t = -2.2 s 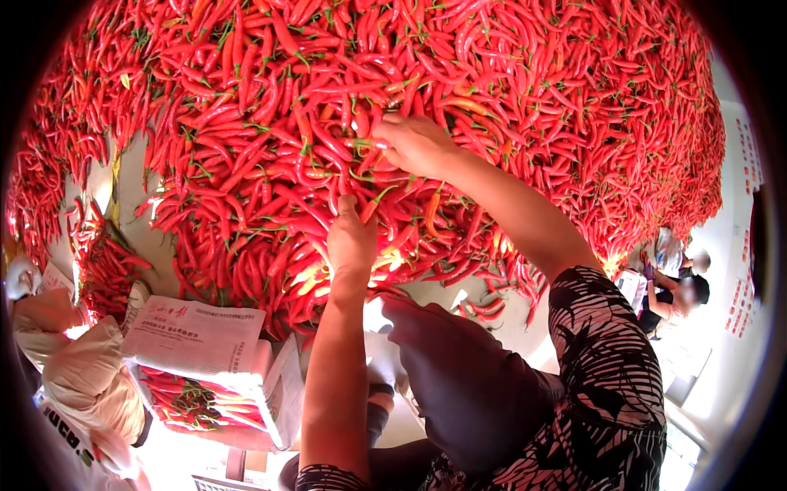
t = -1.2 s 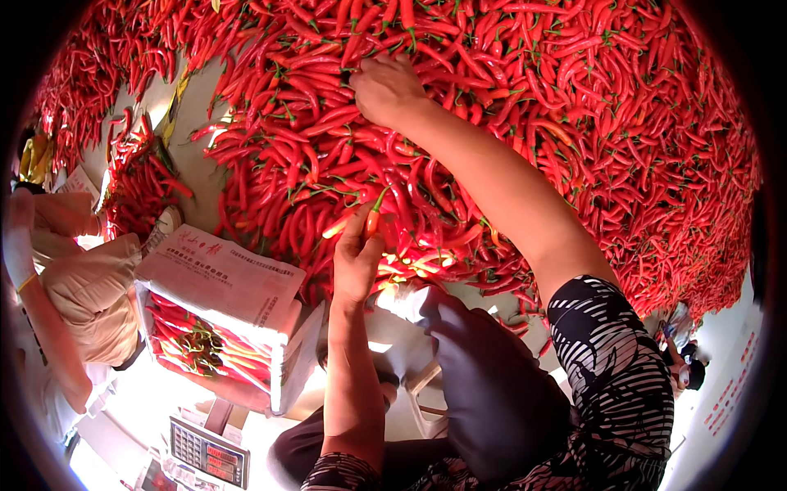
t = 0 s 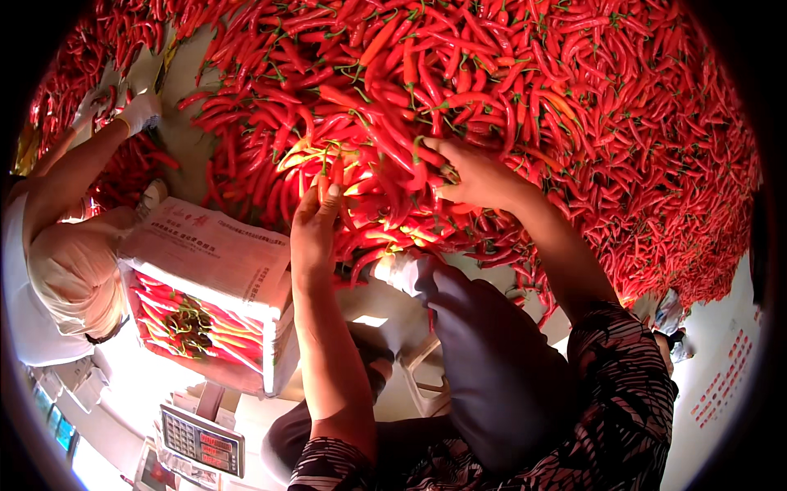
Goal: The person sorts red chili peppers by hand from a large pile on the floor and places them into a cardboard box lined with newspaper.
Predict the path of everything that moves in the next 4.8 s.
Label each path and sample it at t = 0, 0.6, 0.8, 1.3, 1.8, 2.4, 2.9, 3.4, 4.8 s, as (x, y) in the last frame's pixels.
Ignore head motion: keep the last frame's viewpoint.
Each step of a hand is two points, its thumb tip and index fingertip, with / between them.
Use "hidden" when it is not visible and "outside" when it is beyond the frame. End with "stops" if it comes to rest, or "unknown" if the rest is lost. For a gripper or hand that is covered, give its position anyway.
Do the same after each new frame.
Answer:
bunch of red chili peppers: (330, 180) (353, 193) (341, 201) (342, 200) (368, 212) (328, 196) (342, 191) (337, 192) (300, 189)
handful of red chili peppers: (412, 160) (385, 165) (406, 143) (402, 144) (424, 116) (404, 130) (392, 144) (398, 139) (387, 111)
left hand: (335, 190)/(339, 192) (353, 200)/(357, 178) (350, 208)/(356, 192) (349, 202)/(347, 189) (368, 191)/(386, 189) (311, 181)/(317, 170) (340, 183)/(354, 163) (346, 185)/(352, 177) (312, 179)/(318, 174)
right hand: (432, 185)/(423, 136) (370, 133)/(371, 116) (383, 112)/(383, 102) (401, 126)/(413, 110) (425, 113)/(425, 110) (407, 118)/(412, 105) (387, 140)/(399, 125) (397, 120)/(407, 128) (358, 91)/(355, 88)

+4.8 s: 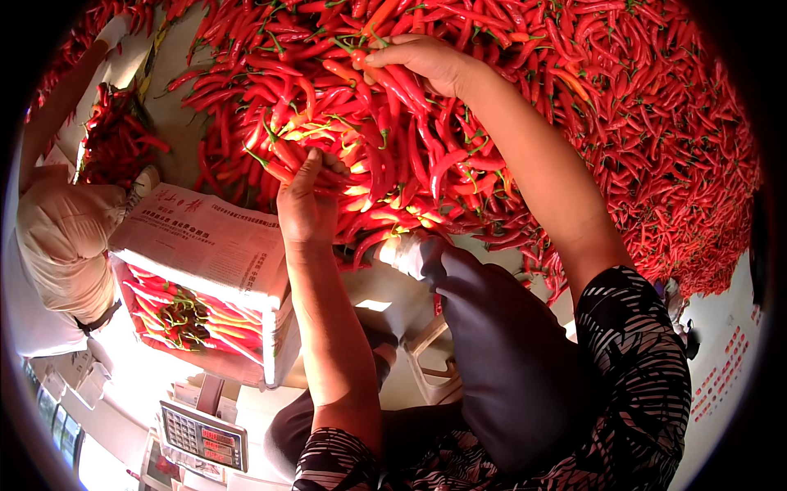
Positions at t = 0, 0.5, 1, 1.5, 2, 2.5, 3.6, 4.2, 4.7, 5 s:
bunch of red chili peppers: (301, 166) (333, 146) (318, 162) (316, 210) (202, 359) (231, 337) (232, 328) stops
handful of red chili peppers: (396, 83) (360, 100) (389, 147) (357, 201) (219, 329) (244, 312) hidden hidden hidden hidden
left hand: (314, 155)/(321, 150) (354, 142)/(361, 136) (332, 153)/(345, 136) (315, 195)/(320, 173) (198, 345)/(201, 330) (236, 327)/(243, 329) (225, 319)/(197, 312) (352, 215)/(358, 199) (393, 108)/(370, 93) (378, 118)/(373, 119)
right hand: (365, 61)/(360, 59) (340, 71)/(338, 60) (363, 144)/(351, 120) (325, 171)/(330, 166) (188, 338)/(193, 314) (226, 302)/(207, 283) (253, 284)/(244, 278) (492, 19)/(492, 28) (490, 61)/(479, 25) (419, 101)/(420, 89)

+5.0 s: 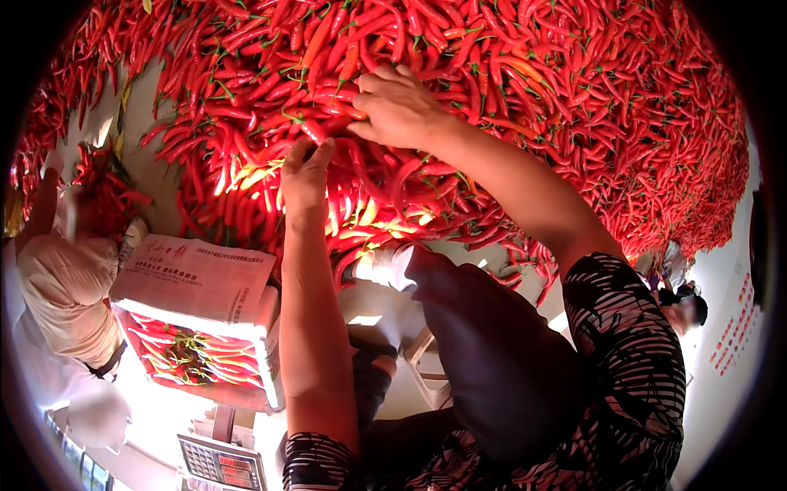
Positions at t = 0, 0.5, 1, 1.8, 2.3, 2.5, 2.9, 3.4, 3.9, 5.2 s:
bunch of red chili peppers: (315, 133) (261, 189) (296, 214) (323, 189) (299, 213) (296, 207) (300, 206) (282, 218) (299, 225) (279, 266)
handful of red chili peppers: hidden (372, 98) (402, 91) (352, 156) (357, 145) (362, 165) (354, 167) (356, 171) (343, 183) (317, 219)
left hand: (331, 143)/(327, 144) (275, 190)/(273, 174) (310, 200)/(312, 213) (355, 203)/(338, 205) (318, 211)/(315, 208) (312, 198)/(313, 199) (315, 200)/(316, 200) (295, 207)/(295, 211) (317, 224)/(319, 221) (288, 245)/(303, 225)
right hand: (367, 118)/(366, 106) (393, 115)/(393, 101) (413, 88)/(407, 78) (320, 123)/(323, 116) (349, 156)/(349, 140) (345, 163)/(362, 151) (339, 159)/(359, 151) (337, 160)/(340, 148) (322, 167)/(336, 124) (304, 209)/(306, 203)

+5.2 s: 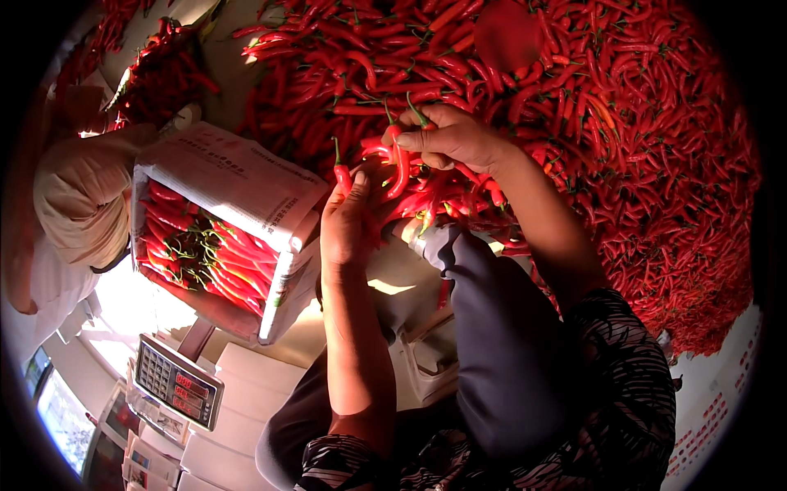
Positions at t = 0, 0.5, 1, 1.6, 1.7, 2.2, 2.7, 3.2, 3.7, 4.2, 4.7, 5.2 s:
bunch of red chili peppers: (349, 184) (379, 181) (386, 195) (227, 285) (228, 269) (229, 267) (248, 265) stops
handful of red chili peppers: (401, 157) (422, 179) (389, 195) hidden hidden hidden hidden hidden hidden hidden hidden hidden
left hand: (360, 172)/(378, 162) (392, 182)/(397, 169) (405, 195)/(410, 188) (213, 270)/(207, 284) (214, 260)/(205, 282) (204, 249)/(187, 261) (497, 113)/(495, 85) (483, 123)/(489, 92) (484, 136)/(495, 103) (498, 141)/(507, 109) (497, 146)/(504, 118) (417, 176)/(424, 159)
right hand: (398, 141)/(392, 141) (408, 142)/(395, 154) (390, 159)/(391, 174) (394, 219)/(391, 220) (407, 219)/(404, 220) (535, 159)/(530, 153) (568, 142)/(580, 121) (561, 147)/(577, 128) (640, 106)/(660, 132) (641, 101)/(656, 119) (614, 117)/(633, 123) (476, 136)/(479, 114)

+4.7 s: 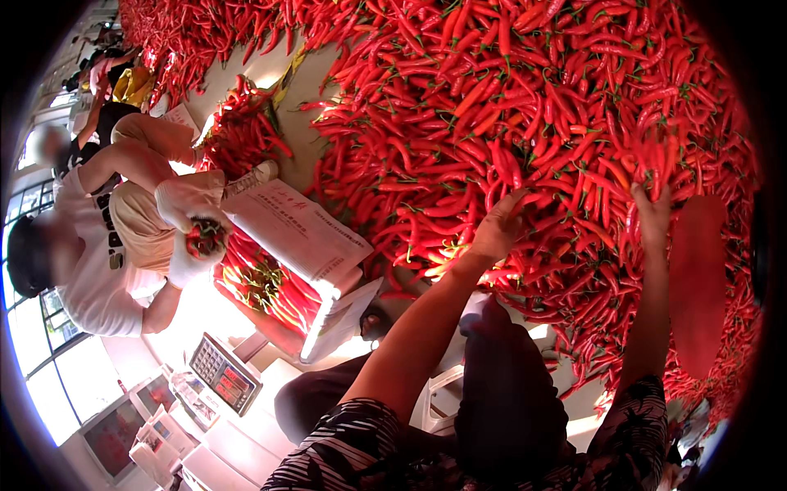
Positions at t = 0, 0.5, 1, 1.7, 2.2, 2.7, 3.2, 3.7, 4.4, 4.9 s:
bunch of red chili peppers: hidden (445, 245) (436, 241) (440, 255) (417, 236) (428, 240) (413, 268) (422, 249) (451, 258) (443, 254)
long red chili pepper: hidden hidden hidden hidden hidden (517, 177) (517, 177) (530, 162) (521, 166) (473, 220)
left hand: (516, 221)/(524, 194) (438, 250)/(448, 235) (432, 253)/(440, 245) (440, 257)/(445, 239) (417, 240)/(428, 236) (431, 245)/(436, 226) (424, 258)/(431, 245) (428, 250)/(431, 236) (445, 240)/(460, 243) (451, 241)/(464, 233)
right hand: (638, 179)/(662, 180) (489, 216)/(498, 193) (522, 215)/(523, 183) (495, 202)/(472, 194) (493, 185)/(493, 170) (448, 249)/(446, 232) (454, 269)/(448, 258) (527, 206)/(535, 187) (511, 214)/(504, 196) (484, 237)/(488, 227)

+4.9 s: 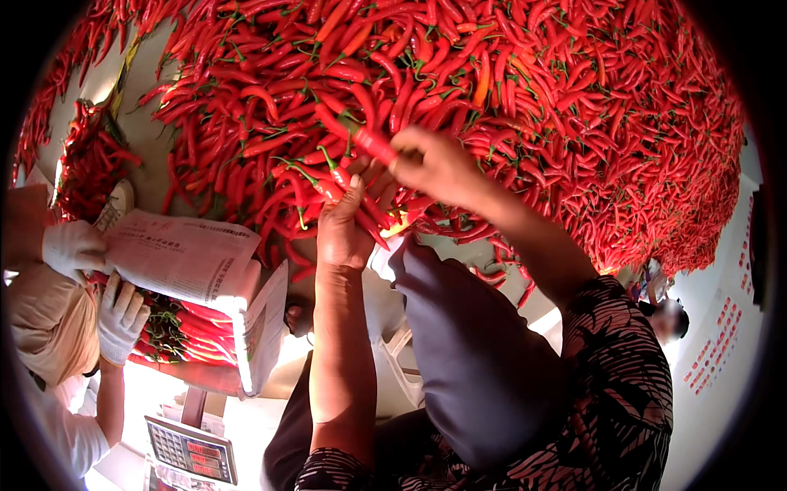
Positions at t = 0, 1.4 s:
bunch of red chili peppers: (350, 199) (331, 211)
long red chili pepper: (376, 146) (338, 198)
left hand: (356, 180)/(367, 166) (342, 203)/(352, 193)
right hand: (393, 163)/(393, 152) (415, 114)/(401, 99)

